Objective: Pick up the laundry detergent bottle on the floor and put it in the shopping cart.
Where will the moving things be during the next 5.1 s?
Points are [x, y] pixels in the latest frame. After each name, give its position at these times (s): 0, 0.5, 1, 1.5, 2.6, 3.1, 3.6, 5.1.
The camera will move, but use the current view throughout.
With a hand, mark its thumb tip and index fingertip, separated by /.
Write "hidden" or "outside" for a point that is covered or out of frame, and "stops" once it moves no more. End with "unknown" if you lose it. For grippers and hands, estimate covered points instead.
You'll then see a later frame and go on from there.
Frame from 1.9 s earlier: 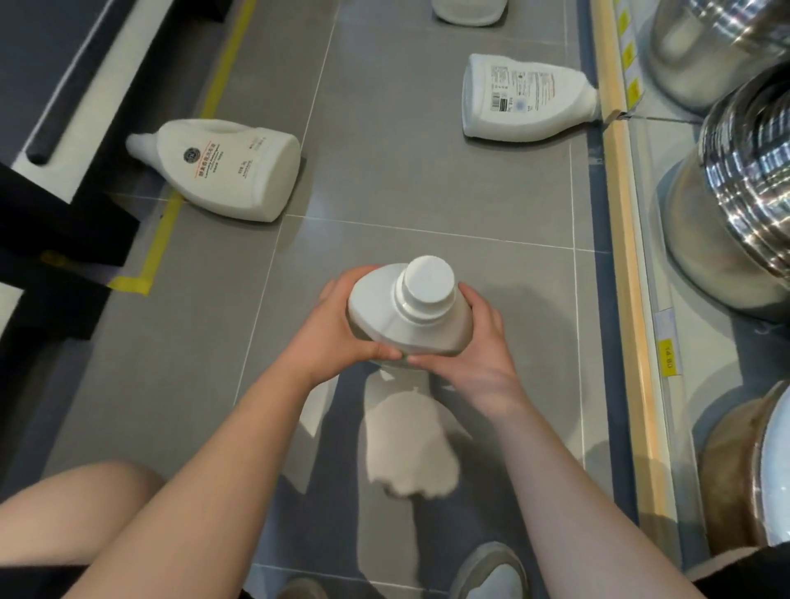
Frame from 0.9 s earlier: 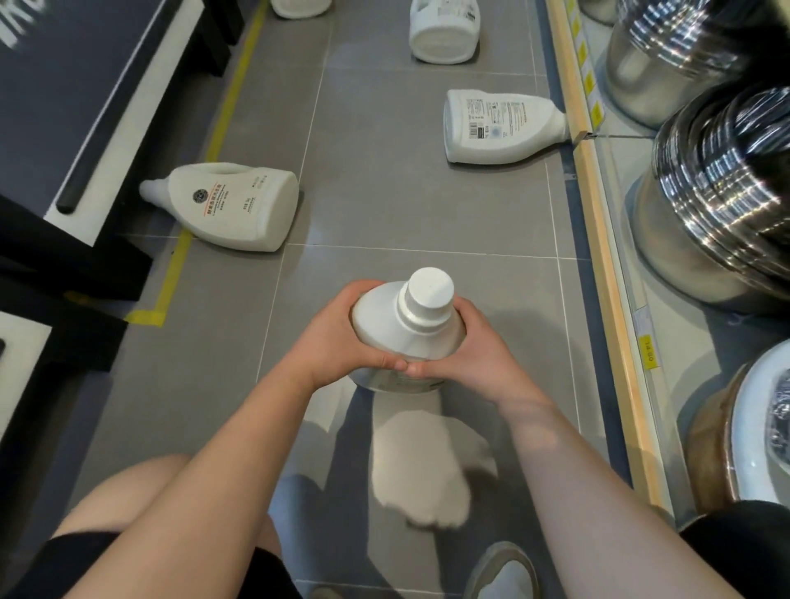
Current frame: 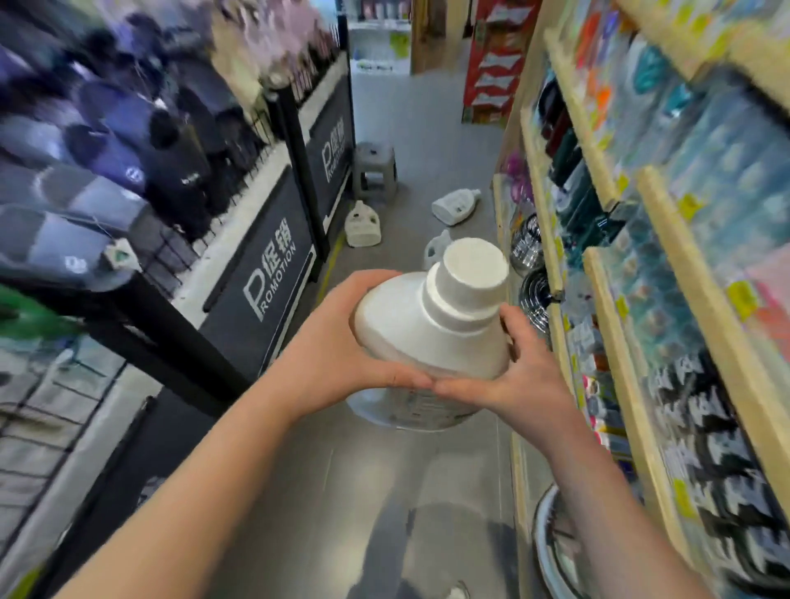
white laundry detergent bottle: [428, 340] [319, 346] [16, 440] hidden hidden hidden hidden hidden
left hand: [424, 384]/[408, 282] [315, 406]/[278, 209] [42, 502]/outside unknown
right hand: [429, 393]/[466, 303] [327, 420]/[391, 236] [82, 522]/[92, 283] unknown

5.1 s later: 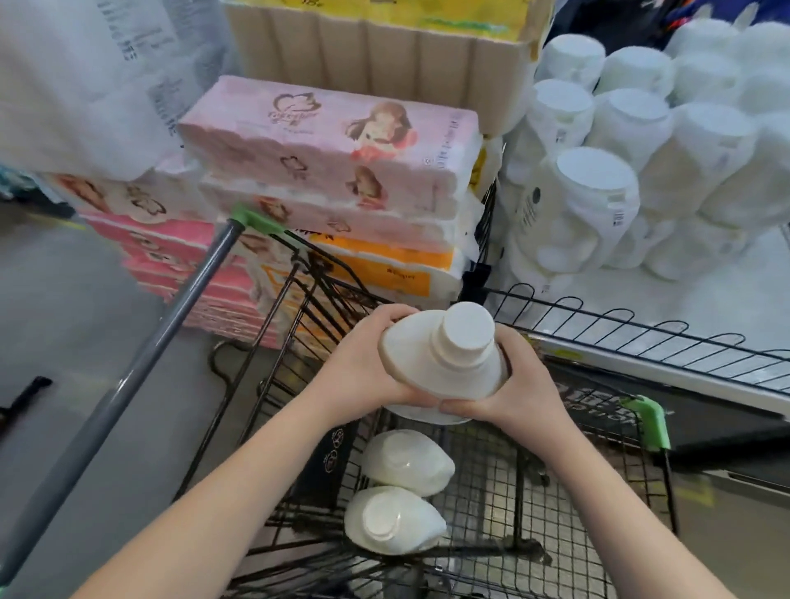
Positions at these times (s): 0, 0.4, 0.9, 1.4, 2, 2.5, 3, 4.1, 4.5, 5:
white laundry detergent bottle: [442, 362] [441, 366] [425, 388] [416, 400] [420, 409] [420, 409] [420, 409] hidden hidden hidden
left hand: [441, 403]/[425, 313] [439, 401]/[426, 332] [424, 418]/[416, 364] [408, 425]/[407, 373] [431, 380]/[426, 322] [560, 248]/[547, 138] outside unknown
right hand: [438, 411]/[468, 327] [439, 408]/[458, 352] [418, 416]/[439, 376] [414, 428]/[434, 385] [433, 395]/[447, 347] [584, 281]/[639, 193] outside unknown

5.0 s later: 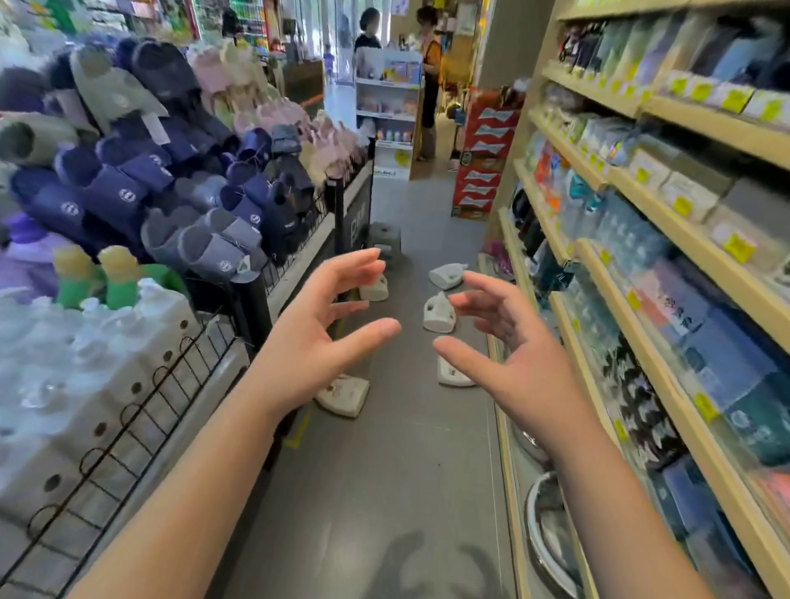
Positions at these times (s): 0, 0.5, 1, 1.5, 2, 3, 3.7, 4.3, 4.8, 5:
white laundry detergent bottle: [342, 394] [342, 394] [342, 394] [342, 394] [342, 394] [342, 392] [345, 400] [360, 409] [362, 394] [359, 374]
left hand: [393, 323]/[381, 253] [400, 228]/[389, 192] [408, 182]/[394, 163] [400, 174]/[386, 158] [359, 218]/[343, 213] [344, 375]/[323, 383] [350, 389]/[328, 390] [357, 393]/[344, 391] [358, 383]/[346, 377] [361, 370]/[343, 361]
right hand: [441, 346]/[459, 277] [424, 236]/[433, 206] [426, 177]/[425, 159] [413, 173]/[414, 156] [378, 223]/[378, 208] [344, 363]/[347, 354] [355, 394]/[366, 386] [362, 388]/[374, 386] [363, 380]/[374, 372] [364, 370]/[373, 356]

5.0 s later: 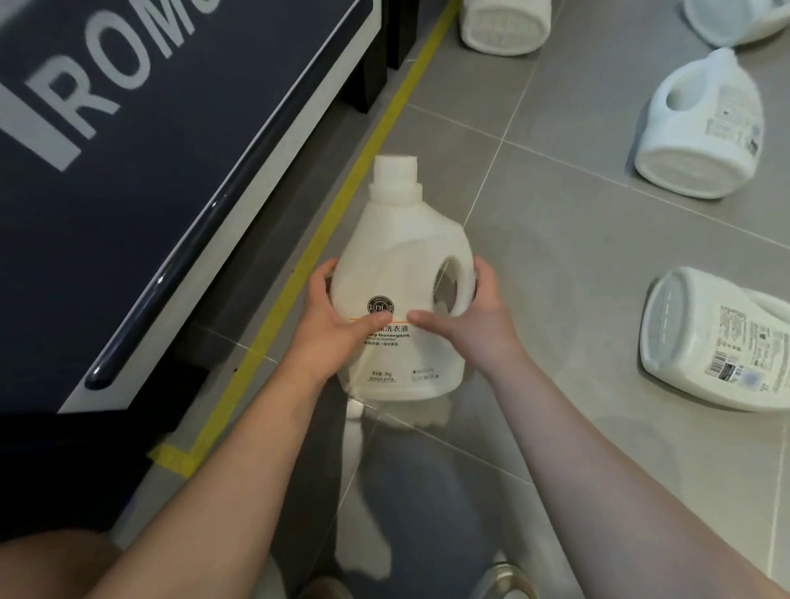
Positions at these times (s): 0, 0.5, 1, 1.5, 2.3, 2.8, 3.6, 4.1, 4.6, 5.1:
white laundry detergent bottle: [400, 296] [415, 289] [423, 292] [491, 268] hidden hidden hidden hidden hidden hidden
left hand: [396, 319]/[343, 262] [408, 343]/[376, 250] [425, 344]/[399, 245] [470, 346]/[445, 206] unknown
right hand: [407, 319]/[457, 262] [418, 341]/[458, 243] [417, 345]/[445, 253] [469, 347]/[517, 214] unknown

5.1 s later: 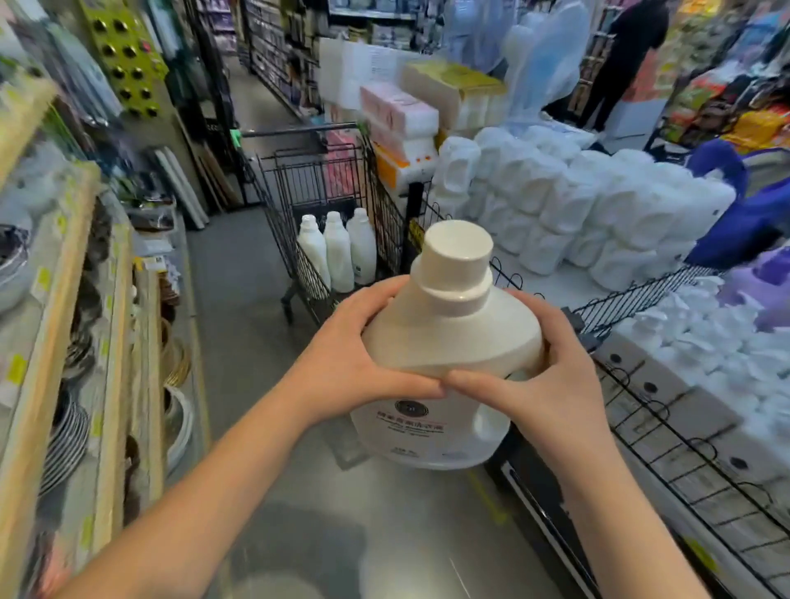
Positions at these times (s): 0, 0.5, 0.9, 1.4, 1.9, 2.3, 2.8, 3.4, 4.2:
white laundry detergent bottle: [444, 356] [365, 262] [348, 204] [352, 193] [344, 184] [345, 218] [336, 271] [330, 290] [328, 288]
left hand: [445, 394]/[431, 283] [361, 258]/[344, 196] [347, 192]/[329, 146] [342, 180]/[336, 138] [324, 173]/[338, 142] [322, 204]/[341, 181] [320, 250]/[339, 244] [316, 268]/[340, 262] [314, 267]/[340, 259]
right hand: [452, 391]/[499, 301] [366, 247]/[389, 193] [351, 182]/[366, 140] [344, 170]/[365, 139] [321, 170]/[354, 151] [316, 201]/[350, 189] [312, 243]/[343, 246] [315, 268]/[344, 257] [313, 254]/[342, 265]

